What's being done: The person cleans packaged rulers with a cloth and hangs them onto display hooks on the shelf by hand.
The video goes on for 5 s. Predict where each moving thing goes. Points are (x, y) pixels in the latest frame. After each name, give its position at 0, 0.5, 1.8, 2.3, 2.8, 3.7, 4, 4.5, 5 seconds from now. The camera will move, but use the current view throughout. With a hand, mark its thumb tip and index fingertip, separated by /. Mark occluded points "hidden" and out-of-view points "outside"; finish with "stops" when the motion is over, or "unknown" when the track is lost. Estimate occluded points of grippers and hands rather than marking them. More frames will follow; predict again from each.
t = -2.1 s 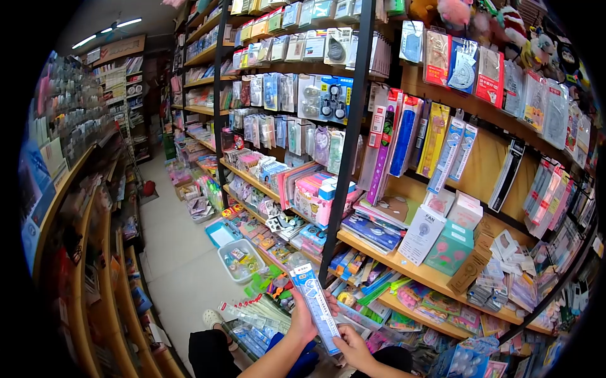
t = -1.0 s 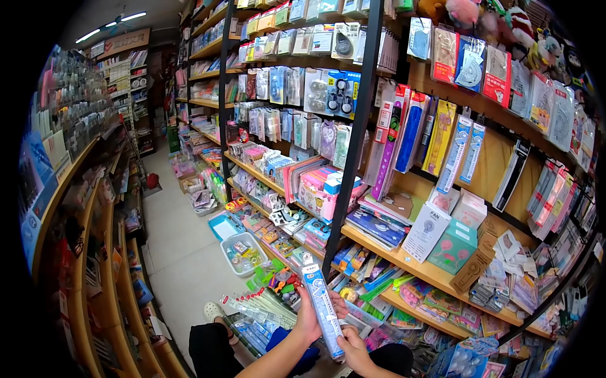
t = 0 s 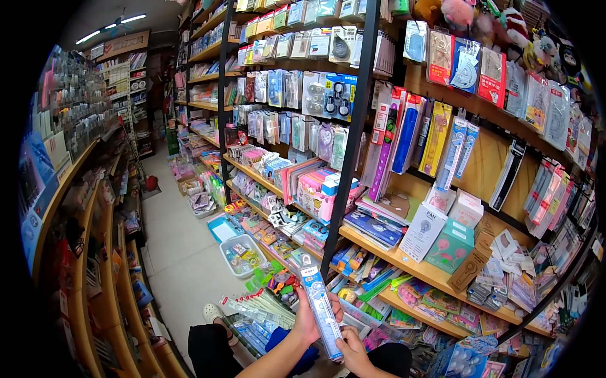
bunch of blue packaged rulers: (322, 312) (321, 312) (457, 165) (457, 157) (459, 155) (449, 157) stops
blue cloth: (295, 352) (295, 352) (295, 352) (295, 352) (295, 352) (295, 352) (295, 352) (282, 352) (299, 335)
left hand: (295, 287)/(335, 299) (292, 290)/(333, 301) (236, 305)/(250, 305) (204, 317)/(217, 315) (207, 317)/(219, 315) (208, 318)/(220, 315) (214, 320)/(223, 318) (250, 348)/(245, 348) (262, 346)/(258, 344)
right hand: (337, 339)/(337, 336) (337, 340)/(338, 339) (454, 189)/(450, 188) (455, 173)/(451, 173) (458, 169)/(453, 170) (435, 180)/(438, 188) (424, 211)/(430, 207) (287, 352)/(290, 341) (336, 326)/(329, 317)

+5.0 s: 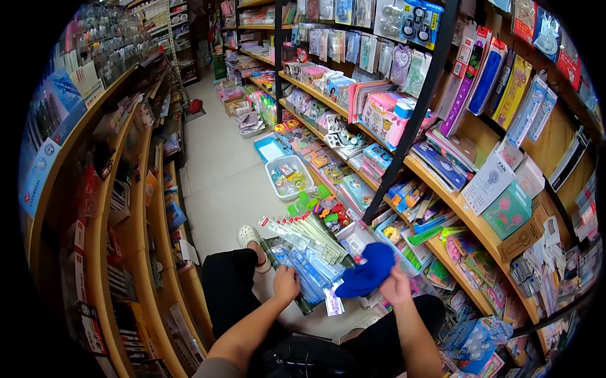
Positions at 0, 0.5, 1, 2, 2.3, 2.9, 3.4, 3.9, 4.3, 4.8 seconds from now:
blue cloth: (367, 271) (393, 285) (393, 280) (392, 280) (408, 275) (380, 278) (361, 296) (363, 300) (371, 288) (374, 286)
blue packaged ruler: hidden hidden (288, 274) (371, 299) (374, 292) (374, 277) (345, 255) (287, 256) (284, 260) (280, 265)
left hand: (299, 278)/(295, 275) (300, 278)/(288, 273) (287, 271)/(284, 273) (375, 297)/(375, 290) (370, 299)/(370, 292) (372, 260)/(368, 258) (334, 216)/(344, 219) (293, 240)/(294, 245) (288, 270)/(282, 271) (288, 269)/(280, 266)
right hand: (388, 266)/(382, 254) (393, 281)/(391, 274) (381, 291)/(381, 283) (403, 264)/(394, 267) (417, 253)/(406, 253) (381, 265)/(373, 266) (362, 279)/(355, 281) (363, 279)/(357, 282) (368, 269)/(363, 269) (365, 274)/(363, 271)

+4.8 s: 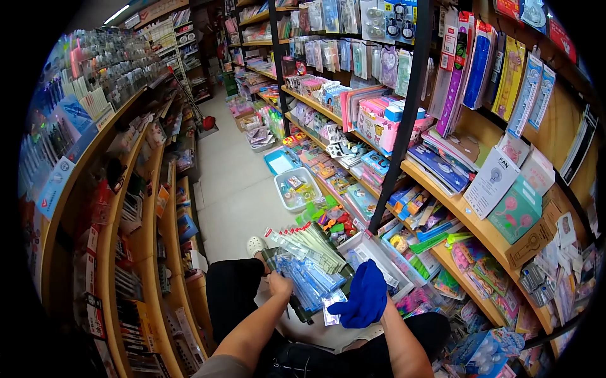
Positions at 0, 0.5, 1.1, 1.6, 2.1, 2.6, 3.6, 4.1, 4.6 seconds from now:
blue cloth: (364, 297) (366, 292) (375, 286) (401, 279) (374, 289) (351, 305) (361, 299) (363, 298) (366, 291)
blue packaged ruler: (277, 274) (275, 278) (344, 285) (343, 282) (338, 271) (314, 239) (276, 274) (287, 279) (273, 275)
blue packaged ruler: hidden (290, 276) (348, 310) (353, 300) (362, 293) (336, 263) hidden hidden hidden
left hand: (286, 278)/(278, 275) (278, 264)/(278, 265) (355, 293)/(354, 288) (354, 293)/(354, 288) (357, 270)/(354, 270) (331, 230)/(329, 232) (282, 279)/(280, 279) (291, 275)/(289, 275) (286, 269)/(284, 264)
right hand: (353, 284)/(352, 281) (352, 296)/(355, 289) (378, 267)/(368, 271) (402, 258)/(399, 258) (383, 271)/(372, 270) (357, 287)/(350, 287) (368, 276)/(359, 279) (372, 276)/(365, 280) (372, 267)/(360, 273)

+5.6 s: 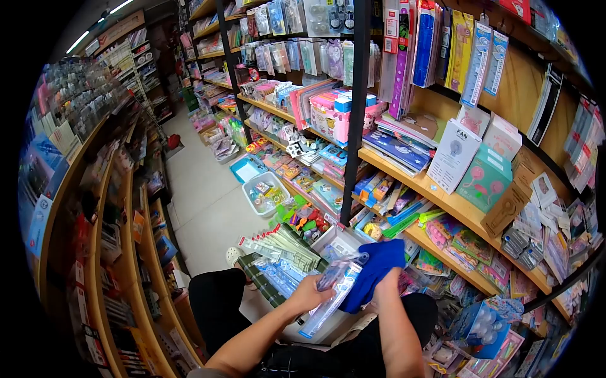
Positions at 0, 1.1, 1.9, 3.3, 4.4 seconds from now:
blue cloth: (375, 270) (328, 304) (337, 293) (360, 279) (325, 307)
blue packaged ruler: (323, 282) (273, 250) (270, 282) (317, 286) (282, 258)
blue packaged ruler: (330, 301) (297, 267) hidden hidden hidden
blue packaged ruler: hidden hidden hidden (326, 303) (300, 275)
left hand: (334, 293)/(330, 289) (287, 241)/(291, 242) (274, 283)/(270, 283) (329, 298)/(327, 292) (289, 248)/(300, 253)
right hand: (391, 242)/(380, 241) (320, 294)/(318, 293) (338, 278)/(334, 277) (369, 254)/(365, 252) (318, 304)/(316, 302)

